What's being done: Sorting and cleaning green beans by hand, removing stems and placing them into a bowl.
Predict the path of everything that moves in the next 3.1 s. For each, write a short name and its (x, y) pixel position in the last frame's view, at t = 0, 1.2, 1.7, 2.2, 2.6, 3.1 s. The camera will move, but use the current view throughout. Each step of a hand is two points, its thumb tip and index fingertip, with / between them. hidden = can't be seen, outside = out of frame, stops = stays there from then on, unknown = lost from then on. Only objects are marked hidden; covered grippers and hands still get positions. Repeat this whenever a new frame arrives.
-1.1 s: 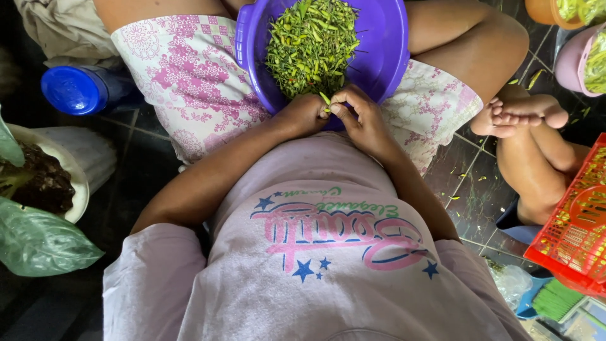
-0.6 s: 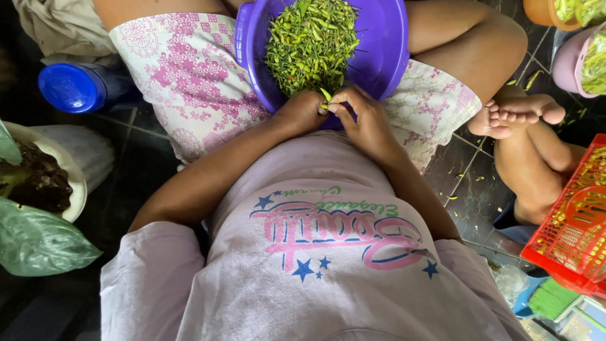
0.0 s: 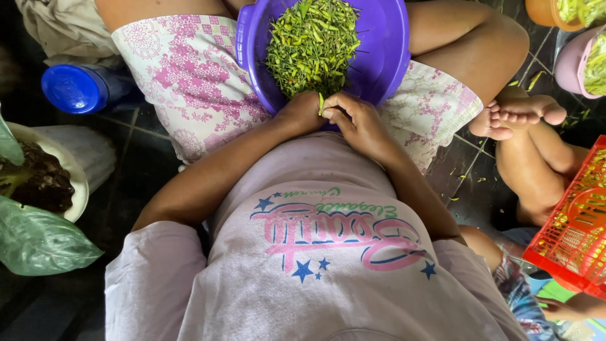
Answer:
right hand: (325, 112)/(324, 111) (332, 105)/(329, 99) (333, 100)/(327, 96) (328, 115)/(327, 109) (372, 36)/(358, 31) (349, 85)/(340, 72)

